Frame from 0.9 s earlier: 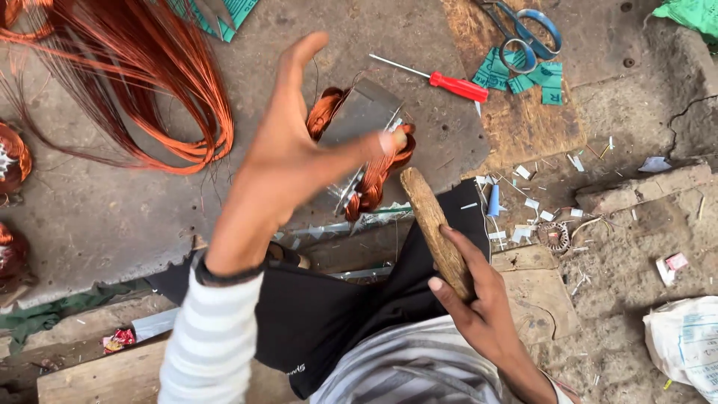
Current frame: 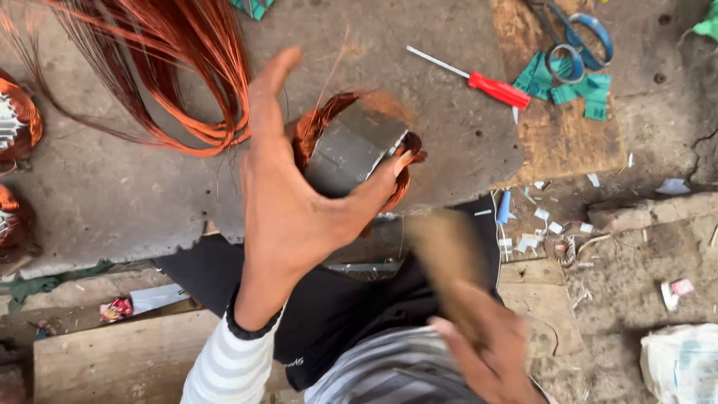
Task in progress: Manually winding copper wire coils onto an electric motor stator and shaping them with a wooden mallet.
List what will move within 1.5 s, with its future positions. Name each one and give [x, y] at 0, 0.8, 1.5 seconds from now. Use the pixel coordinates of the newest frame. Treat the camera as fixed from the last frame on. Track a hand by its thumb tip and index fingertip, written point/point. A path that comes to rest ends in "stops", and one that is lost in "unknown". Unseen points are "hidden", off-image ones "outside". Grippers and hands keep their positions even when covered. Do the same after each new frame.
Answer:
steel motor stator with copper windings: [355, 151] [369, 140] [389, 128]
wooden mallet stick: [451, 273] [426, 238] [453, 240]
left hand: [397, 158]/[289, 44] [431, 148]/[310, 42] [430, 200]/[296, 68]
right hand: [439, 330]/[453, 290] [423, 283]/[442, 243] [439, 289]/[463, 246]

